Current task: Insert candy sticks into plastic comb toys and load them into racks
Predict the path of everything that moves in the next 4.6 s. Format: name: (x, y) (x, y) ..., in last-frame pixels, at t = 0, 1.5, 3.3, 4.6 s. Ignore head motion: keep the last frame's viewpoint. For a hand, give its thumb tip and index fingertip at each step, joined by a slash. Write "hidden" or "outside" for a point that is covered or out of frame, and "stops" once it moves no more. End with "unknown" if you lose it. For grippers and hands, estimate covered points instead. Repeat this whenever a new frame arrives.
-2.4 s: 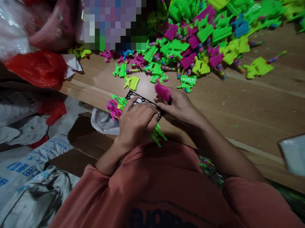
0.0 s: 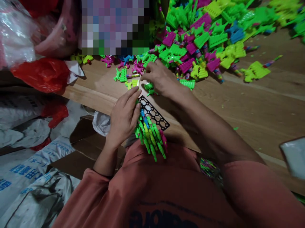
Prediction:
black plastic rack with holes: (152, 115) (156, 116) (159, 114) (164, 113)
pink comb toy: (213, 62) hidden (175, 91) (178, 126)
left hand: (141, 105)/(143, 92) (144, 102)/(149, 94) (154, 102)/(152, 102) (161, 103)/(164, 101)
right hand: (142, 83)/(141, 85) (199, 59)/(198, 55) (167, 103)/(169, 101) unknown

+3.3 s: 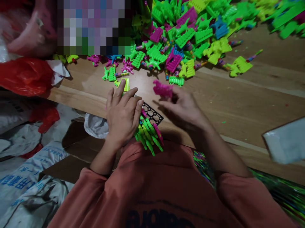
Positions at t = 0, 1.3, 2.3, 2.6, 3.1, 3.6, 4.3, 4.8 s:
black plastic rack with holes: (149, 114) (154, 112) (153, 107) (153, 108) (147, 99) (155, 98) (154, 105) (153, 105)
pink comb toy: (163, 90) (171, 126) hidden hidden hidden hidden hidden hidden
yellow comb toy: (213, 54) hidden (171, 118) (177, 117) hidden hidden hidden hidden
yellow comb toy: (187, 68) (187, 68) (185, 76) (184, 105) (172, 117) (205, 125) (184, 119) (181, 113)
yellow comb toy: (239, 66) (239, 66) (239, 66) (239, 66) (239, 66) (250, 58) (156, 79) hidden
left hand: (142, 102)/(141, 102) (150, 102)/(153, 100) (158, 110)/(158, 113) (159, 110)/(160, 110) (160, 113)/(168, 104) (168, 122)/(173, 117) (139, 86)/(138, 74) (141, 87)/(142, 76)

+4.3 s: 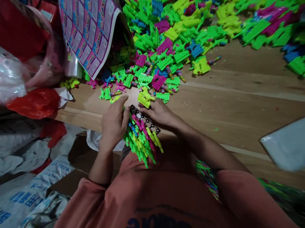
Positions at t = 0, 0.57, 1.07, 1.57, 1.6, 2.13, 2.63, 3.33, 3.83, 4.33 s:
yellow comb toy: (157, 141) (151, 139) (151, 141) hidden hidden hidden hidden hidden hidden hidden
green comb toy: (173, 83) (173, 83) (176, 74) (151, 97) (149, 99) (143, 106) hidden hidden hidden hidden
pink comb toy: (158, 81) (158, 81) (158, 81) (158, 81) (158, 81) (158, 81) (158, 84) (154, 107) (151, 108) hidden
left hand: (129, 108)/(128, 97) (130, 108)/(132, 98) (129, 108)/(132, 101) (128, 110)/(129, 99) (128, 110)/(129, 99) (127, 109)/(129, 97) (137, 109)/(139, 99) (135, 109)/(139, 97) (136, 109)/(140, 98) (140, 113)/(144, 110)
right hand: (139, 108)/(139, 109) (134, 104)/(131, 106) (178, 83)/(180, 83) unknown

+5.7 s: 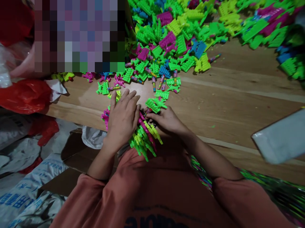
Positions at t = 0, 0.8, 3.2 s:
left hand: (138, 106)/(142, 99) (145, 110)/(148, 107) (152, 112)/(156, 99)
right hand: (143, 115)/(144, 112) (165, 87)/(162, 91) (155, 115)/(155, 109)

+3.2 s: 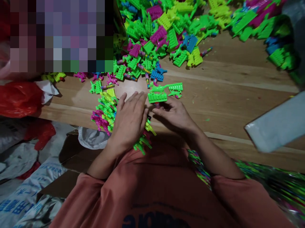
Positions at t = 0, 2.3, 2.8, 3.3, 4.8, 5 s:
black plastic rack with holes: (141, 120) (160, 119) stops
clear plastic bag: hidden (279, 109) (295, 116) outside outside (134, 36)
right hand: (149, 112)/(149, 106) outside/(300, 124) outside outside (290, 3)/(248, 24) (185, 49)/(177, 59)

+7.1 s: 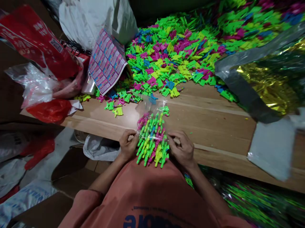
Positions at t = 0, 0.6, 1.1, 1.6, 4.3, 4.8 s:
black plastic rack with holes: (152, 142) (163, 162) outside hidden hidden hidden
clear plastic bag: (152, 124) (158, 133) (204, 205) outside hidden hidden
left hand: (137, 133)/(136, 134) (145, 121)/(141, 124) unknown
right hand: (168, 136)/(167, 135) (184, 125)/(180, 128) unknown

